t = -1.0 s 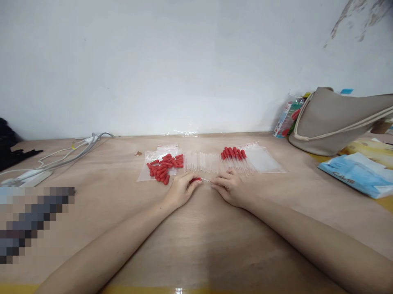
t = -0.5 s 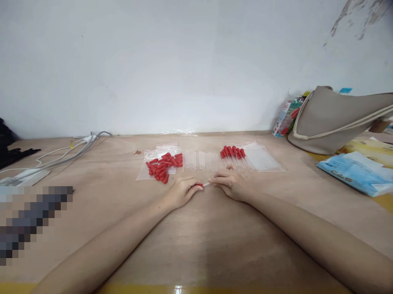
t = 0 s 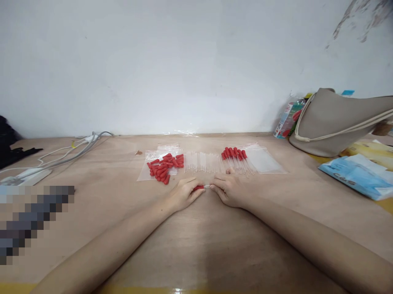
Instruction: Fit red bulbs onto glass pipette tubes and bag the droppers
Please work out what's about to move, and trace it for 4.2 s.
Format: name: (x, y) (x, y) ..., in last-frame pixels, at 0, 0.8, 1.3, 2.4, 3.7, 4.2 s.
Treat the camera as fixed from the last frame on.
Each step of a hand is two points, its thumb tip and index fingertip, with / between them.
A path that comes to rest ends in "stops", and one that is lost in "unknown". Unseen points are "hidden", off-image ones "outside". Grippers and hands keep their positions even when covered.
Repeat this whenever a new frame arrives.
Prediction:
red rubber bulb: (200, 187) (200, 184) (200, 184) (227, 158) hidden hidden
left hand: (203, 190)/(204, 188) (201, 186)/(201, 184) (200, 186)/(202, 186) (200, 187)/(201, 184) (161, 180)/(164, 187) (190, 183)/(195, 184)
right hand: (212, 185)/(214, 190) (212, 185)/(213, 188) (213, 185)/(215, 187) (225, 159)/(227, 164) (222, 177)/(223, 175) (219, 181)/(217, 179)

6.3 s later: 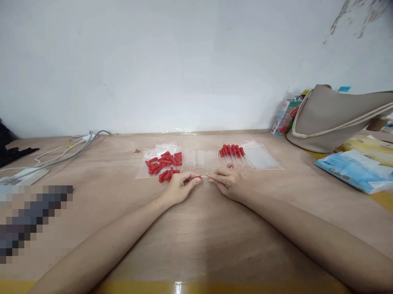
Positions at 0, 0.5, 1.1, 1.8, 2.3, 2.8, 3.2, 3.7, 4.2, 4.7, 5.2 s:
red rubber bulb: (198, 176) (202, 184) (199, 178) (201, 183) (200, 182) (219, 147) (216, 153) stops
glass pipette tube: (208, 176) (209, 182) (208, 177) (208, 183) (208, 182) (226, 155) (219, 162) (219, 163) hidden hidden hidden
red rubber bulb: hidden hidden hidden hidden hidden hidden hidden hidden hidden (181, 175) (193, 173)
left hand: (200, 180)/(201, 180) (202, 185)/(204, 185) (201, 181)/(203, 175) (203, 186)/(206, 183) (202, 185)/(205, 180) (200, 183)/(203, 179) (200, 183)/(202, 182) (200, 184)/(203, 183) (201, 184)/(202, 182) (187, 180)/(180, 174) (190, 176)/(199, 170)
right hand: (211, 179)/(207, 178) (215, 180)/(211, 181) (212, 178)/(213, 179) (209, 184)/(213, 186) (209, 183)/(213, 188) (225, 152)/(225, 152) (219, 156)/(221, 158) (221, 153)/(222, 159) (219, 159)/(221, 161) (218, 155)/(221, 159) (214, 166)/(211, 162)

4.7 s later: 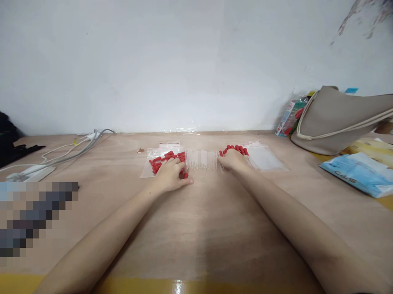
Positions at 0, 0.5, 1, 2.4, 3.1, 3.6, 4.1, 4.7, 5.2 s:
red rubber bulb: (185, 175) (197, 173) (204, 178) (204, 185) (203, 181) (226, 152) hidden hidden hidden
glass pipette tube: hidden (214, 161) (215, 179) (214, 184) (213, 183) hidden hidden hidden hidden
left hand: (191, 180)/(183, 174) (194, 176)/(202, 170) (206, 182)/(201, 181) (208, 186)/(209, 185) (204, 183)/(209, 176) (205, 186)/(209, 183) (205, 186)/(209, 183) (185, 169)/(181, 169) (183, 167)/(182, 169)
right hand: (221, 155)/(224, 159) (218, 166)/(214, 162) (223, 180)/(221, 179) (217, 183)/(218, 186) (216, 182)/(217, 184) (226, 153)/(230, 162) (220, 161)/(224, 166) (220, 158)/(224, 164) (227, 163)/(228, 165)

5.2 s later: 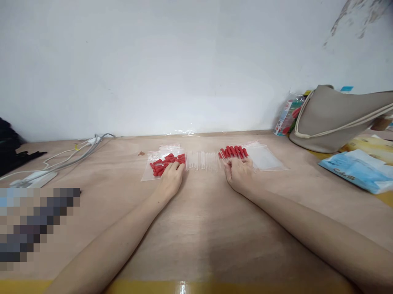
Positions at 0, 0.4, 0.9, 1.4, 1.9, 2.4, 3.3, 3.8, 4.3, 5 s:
red rubber bulb: hidden hidden (200, 175) (201, 174) (204, 182) (204, 186) (227, 148) hidden hidden hidden
glass pipette tube: (223, 162) (224, 166) (216, 172) (212, 177) (213, 181) (213, 185) (235, 155) hidden hidden hidden
left hand: (183, 169)/(183, 170) (185, 168)/(187, 167) (203, 177)/(201, 175) (204, 177)/(207, 174) (207, 183)/(209, 183) (208, 187)/(209, 186) (204, 183)/(207, 181) (205, 184)/(210, 181) (187, 173)/(182, 169) (189, 173)/(189, 174)
right hand: (227, 164)/(228, 166) (226, 171)/(222, 170) (222, 174)/(219, 174) (218, 180)/(215, 180) (220, 181)/(215, 182) (216, 184)/(217, 187) (229, 154)/(232, 161) (220, 157)/(224, 162) (218, 159)/(221, 163) (221, 156)/(220, 157)

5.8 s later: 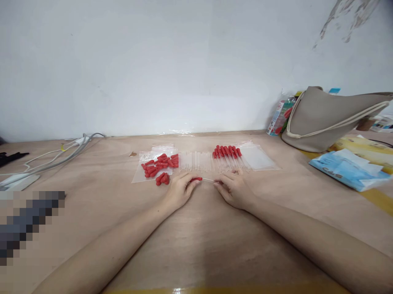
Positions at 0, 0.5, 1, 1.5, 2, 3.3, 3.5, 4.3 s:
red rubber bulb: (198, 179) (200, 184) (199, 186) (198, 187) (199, 183) hidden hidden hidden
left hand: (199, 181)/(202, 179) (200, 184)/(202, 184) (202, 188)/(204, 187) (202, 189)/(203, 188) (199, 187)/(200, 178) (199, 186)/(201, 184) (199, 187)/(201, 184) (162, 174)/(163, 175)
right hand: (217, 183)/(215, 184) (216, 185)/(212, 186) (214, 184)/(213, 187) (209, 186)/(213, 192) (212, 182)/(213, 185) (213, 158)/(216, 163) (213, 160)/(214, 162) (217, 171)/(222, 174)

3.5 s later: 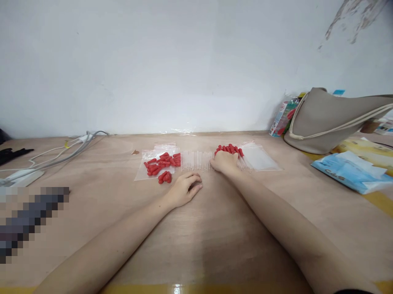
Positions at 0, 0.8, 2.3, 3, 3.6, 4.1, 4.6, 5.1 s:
red rubber bulb: hidden hidden (198, 178) (201, 180) (201, 186) (209, 164) (212, 152) (211, 153)
glass pipette tube: hidden (216, 166) (209, 179) (209, 180) (209, 186) (218, 168) (213, 162) (212, 164)
left hand: (201, 186)/(203, 183) (164, 172)/(165, 174) (202, 180)/(203, 179) (203, 183)/(206, 180) (204, 187)/(208, 185) (201, 183)/(204, 171) (201, 184)/(203, 180) (200, 183)/(200, 180)
right hand: (215, 160)/(216, 162) (219, 171)/(224, 174) (215, 182)/(212, 181) (215, 181)/(211, 181) (211, 185)/(209, 187) (217, 168)/(220, 172) (212, 152)/(215, 156) (212, 154)/(215, 159)

